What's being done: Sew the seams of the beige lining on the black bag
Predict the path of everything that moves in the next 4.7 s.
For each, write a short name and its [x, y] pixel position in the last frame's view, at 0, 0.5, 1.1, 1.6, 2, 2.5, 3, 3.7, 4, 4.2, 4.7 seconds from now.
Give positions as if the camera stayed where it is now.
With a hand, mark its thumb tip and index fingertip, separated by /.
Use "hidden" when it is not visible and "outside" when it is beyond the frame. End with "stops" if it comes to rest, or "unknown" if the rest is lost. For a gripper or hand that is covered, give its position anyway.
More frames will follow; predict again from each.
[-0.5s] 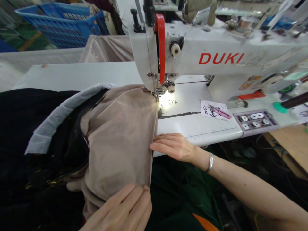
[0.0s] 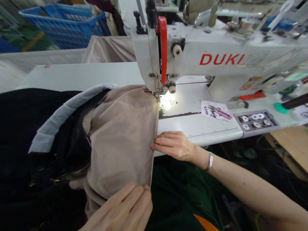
black bag with beige lining: [100, 145] [102, 139] [107, 140] [108, 139] [109, 143] [105, 125] [105, 120] [108, 116] [107, 113] [108, 112] [110, 107]
right hand: [158, 149]/[152, 147] [158, 152]/[154, 149] [155, 153]/[156, 151] [155, 152]/[155, 151] [155, 152]/[157, 153] [157, 151]/[159, 152] [162, 148]/[158, 149] [164, 145]/[158, 145] [164, 140]/[159, 142] [163, 136]/[159, 138] [162, 130]/[161, 134]

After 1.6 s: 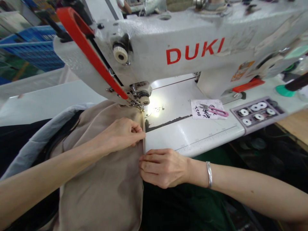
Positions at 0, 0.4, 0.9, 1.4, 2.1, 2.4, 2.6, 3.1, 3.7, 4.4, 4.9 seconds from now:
black bag with beige lining: [79, 176] [82, 181] [74, 159] [75, 152] [78, 146] [77, 143] [78, 142] [80, 135] [81, 129] [82, 131] [80, 127]
left hand: [144, 136]/[138, 142] [146, 137]/[141, 141] [142, 140]/[144, 131] [145, 138]/[148, 125] [145, 135]/[148, 123] [144, 131]/[147, 120] [144, 130]/[146, 121] [141, 125]/[144, 119] [138, 125]/[143, 123] [137, 126]/[144, 119] [134, 124]/[142, 117]
right hand: [144, 176]/[146, 173] [144, 175]/[148, 174] [145, 174]/[150, 173] [149, 172]/[147, 171] [151, 168]/[147, 166] [151, 161]/[148, 161] [150, 156]/[147, 157] [150, 146]/[150, 150] [149, 137]/[148, 140] [146, 133]/[146, 135] [144, 129]/[144, 132]

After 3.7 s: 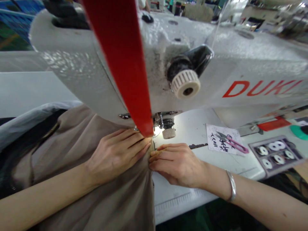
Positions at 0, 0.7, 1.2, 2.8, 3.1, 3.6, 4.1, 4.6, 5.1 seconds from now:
black bag with beige lining: [63, 151] [62, 154] [62, 147] [63, 136] [59, 168] [60, 166] [57, 169] [66, 151] [71, 144]
left hand: [143, 147]/[149, 144] [142, 149]/[150, 140] [138, 144]/[149, 136] [136, 138]/[146, 136] [155, 216]/[162, 184] [142, 181]/[146, 167] [138, 198]/[154, 175] [142, 189]/[157, 180] [143, 174]/[155, 170]
right hand: [155, 167]/[153, 170] [152, 161]/[150, 163] [152, 158]/[150, 158] [154, 144]/[153, 148] [152, 144]/[152, 147] [151, 144]/[153, 147] [161, 148]/[151, 146] [163, 143]/[150, 141] [162, 140]/[150, 135]

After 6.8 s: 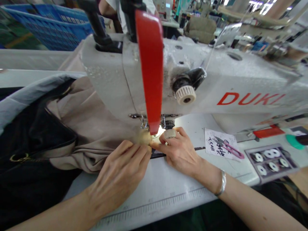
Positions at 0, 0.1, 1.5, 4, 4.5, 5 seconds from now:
black bag with beige lining: [82, 128] [83, 128] [84, 121] hidden hidden hidden
pink thread snips: [230, 148] [230, 148] [230, 148] outside outside outside
left hand: [141, 156]/[148, 153] [141, 156]/[148, 154] [145, 138]/[149, 141] unknown
right hand: [163, 144]/[152, 144] [164, 144]/[153, 145] [168, 141]/[162, 143] outside outside outside

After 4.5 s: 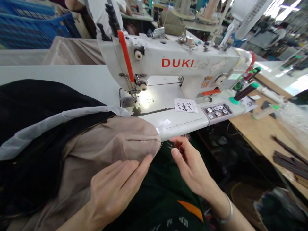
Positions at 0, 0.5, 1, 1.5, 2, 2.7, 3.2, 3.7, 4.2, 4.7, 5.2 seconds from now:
black bag with beige lining: [77, 157] [78, 157] [79, 157] [78, 157] [78, 156] [79, 155] [75, 159] [72, 164] [47, 169] [32, 172] [30, 173]
pink thread snips: [173, 146] [169, 161] [168, 161] [167, 161] [165, 159] [164, 158] [173, 137] [169, 110] [168, 113] [99, 199] [93, 198]
left hand: [142, 167]/[150, 159] [144, 171]/[152, 163] [145, 169]/[151, 164] [144, 169]/[151, 164] [145, 168]/[152, 164] [145, 170]/[151, 164] [129, 178]/[136, 165] unknown
right hand: [172, 152]/[170, 143] [163, 165]/[165, 160] [163, 166]/[164, 161] [160, 168]/[162, 162] [161, 164]/[162, 158] [161, 161]/[162, 160] [159, 139]/[168, 129] [161, 113]/[168, 111] [160, 116]/[167, 111] [114, 197]/[104, 188] [113, 199]/[98, 193]

